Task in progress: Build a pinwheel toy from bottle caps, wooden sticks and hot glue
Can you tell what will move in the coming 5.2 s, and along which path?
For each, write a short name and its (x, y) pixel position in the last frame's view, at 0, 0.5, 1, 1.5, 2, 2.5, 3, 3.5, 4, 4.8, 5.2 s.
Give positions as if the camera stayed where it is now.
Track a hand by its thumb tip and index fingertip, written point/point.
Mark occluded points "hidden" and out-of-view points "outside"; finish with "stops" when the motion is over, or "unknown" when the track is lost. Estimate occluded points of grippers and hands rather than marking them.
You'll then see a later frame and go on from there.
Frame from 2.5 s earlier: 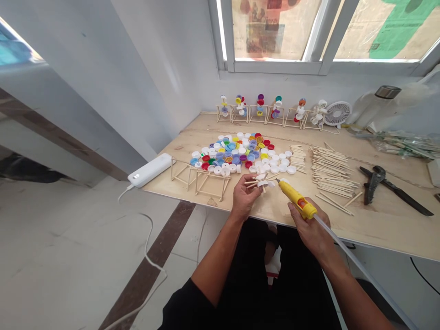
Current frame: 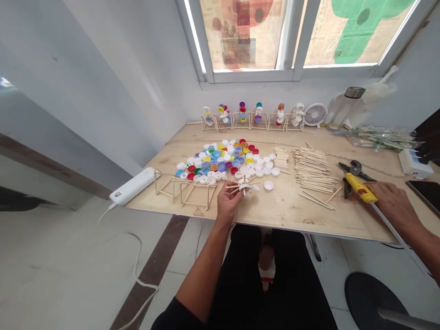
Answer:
white bottle cap: (269, 185) (269, 185) (268, 185) (275, 179) (263, 180) (259, 181) (261, 184) (261, 185) (256, 196) stops
left hand: (246, 191)/(237, 186) (244, 191)/(236, 186) (244, 191)/(236, 187) (244, 191)/(237, 187) (245, 191)/(238, 186) (246, 192)/(239, 186) (247, 193)/(242, 187) (248, 194)/(242, 187) (251, 195)/(246, 188) (252, 197)/(247, 185) (249, 196)/(246, 189)
right hand: (361, 196)/(360, 191) (356, 191)/(354, 181) (268, 189)/(271, 181) (272, 184)/(274, 177) (261, 185)/(258, 176) (258, 186)/(255, 178) (260, 188)/(256, 180) (261, 191)/(257, 182) (259, 190)/(256, 181) (254, 191)/(254, 185) (255, 189)/(257, 181)

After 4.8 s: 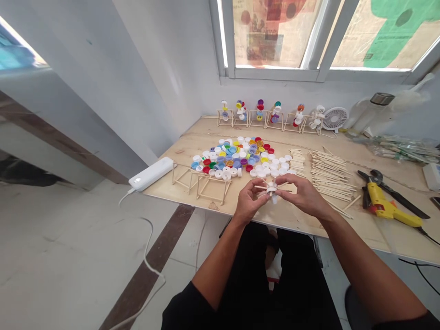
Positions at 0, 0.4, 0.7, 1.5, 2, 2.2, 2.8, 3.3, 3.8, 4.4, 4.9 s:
pinwheel rotor of sticks and caps: (271, 188) (270, 186) (268, 186) (268, 188) (258, 182) (257, 182) (257, 182) (259, 184) stops
white bottle cap: (275, 199) (277, 197) (275, 199) (273, 200) (268, 191) (267, 190) (267, 191) (269, 191) stops
left hand: (272, 197)/(265, 184) (269, 195)/(265, 188) (268, 194)/(264, 189) (269, 196)/(263, 189) (259, 189)/(251, 185) (258, 188)/(251, 185) (258, 188)/(251, 185) (261, 189)/(253, 185) (262, 189)/(254, 185) stops
right hand: (275, 190)/(274, 185) (275, 189)/(276, 181) (273, 191)/(274, 178) (273, 192)/(274, 176) (286, 180)/(284, 177) (279, 178)/(277, 174) (279, 195)/(278, 196) (277, 196)/(277, 192) (307, 205)/(304, 194) (390, 219)/(387, 203) (384, 217)/(388, 205)

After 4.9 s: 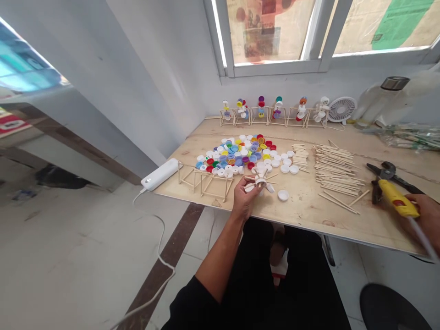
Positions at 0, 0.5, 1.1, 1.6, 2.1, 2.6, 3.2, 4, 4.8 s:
yellow hot glue gun: (397, 199) (339, 201) (301, 201) (301, 200) (300, 200) (299, 199) (299, 199) (349, 196) (394, 195)
right hand: (399, 213)/(403, 200) (325, 205)/(325, 202) (290, 206)/(295, 205) (289, 204)/(295, 206) (288, 204)/(295, 208) (289, 204)/(300, 213) (291, 203)/(302, 213) (334, 199)/(340, 203) (395, 207)/(391, 197)

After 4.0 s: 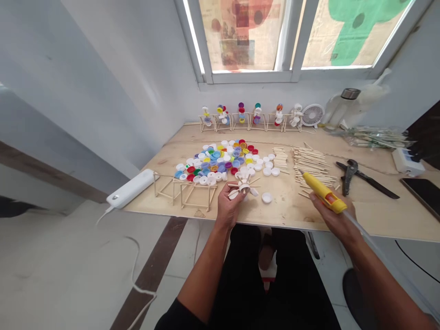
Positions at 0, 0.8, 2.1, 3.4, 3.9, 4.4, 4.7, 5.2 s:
yellow hot glue gun: (324, 192) (359, 188) (362, 192) stops
white bottle cap: (267, 197) (267, 197) (272, 192) (261, 187) stops
right hand: (312, 196)/(318, 200) (361, 198)/(358, 190) (269, 197)/(271, 191) (260, 191)/(258, 184) (261, 192)/(258, 184) (261, 192)/(257, 184) (264, 193)/(261, 180) (263, 193)/(260, 189)

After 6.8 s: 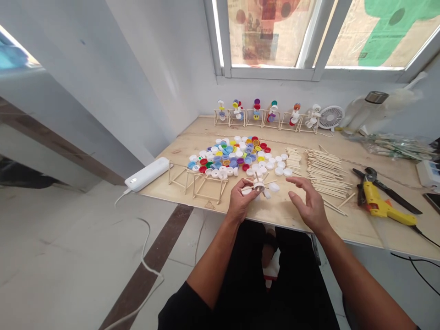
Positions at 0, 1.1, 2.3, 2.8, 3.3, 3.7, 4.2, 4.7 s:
pinwheel rotor of sticks and caps: (258, 185) (277, 201) (280, 205) (280, 204) (281, 200) (279, 199) (263, 186) (263, 187)
white bottle cap: (267, 193) (283, 213) (280, 219) (277, 217) (275, 214) (273, 212) hidden hidden
white bottle cap: (274, 187) (293, 212) (292, 218) (289, 216) (286, 214) (285, 212) (275, 200) (274, 199)
white bottle cap: hidden (290, 173) (290, 173) (290, 173) (290, 173) (290, 173) (290, 173) (279, 171)
left hand: (262, 190)/(254, 185) (280, 209)/(278, 195) (282, 214)/(274, 205) (283, 211)/(277, 203) (286, 210)/(281, 199) (283, 208)/(280, 195) (263, 193)/(261, 183) (262, 193)/(260, 185)
right hand: (290, 194)/(287, 182) (291, 184)/(276, 189) (292, 190)/(281, 196) (287, 199)/(279, 197) (288, 198)/(279, 197) (286, 196)/(278, 196) (292, 180)/(288, 179) (277, 172)/(277, 170)

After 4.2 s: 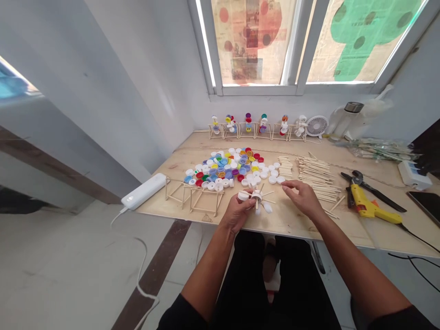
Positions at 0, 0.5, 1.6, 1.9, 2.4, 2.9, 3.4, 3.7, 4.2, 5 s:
yellow hot glue gun: (366, 204) (366, 204) (366, 204) (364, 202) (363, 202) (341, 210) (299, 222) (297, 223) stops
white bottle cap: (280, 180) (272, 179) (278, 204) (278, 204) (278, 204) (278, 204) (278, 204) hidden hidden hidden
right hand: (284, 187)/(280, 186) (271, 180)/(271, 178) (311, 205)/(308, 196) (374, 206)/(370, 198) (370, 209)/(368, 202) (327, 216)/(324, 210) (289, 227)/(288, 225) (286, 227)/(291, 231) (284, 225)/(292, 234) (284, 225)/(294, 236)

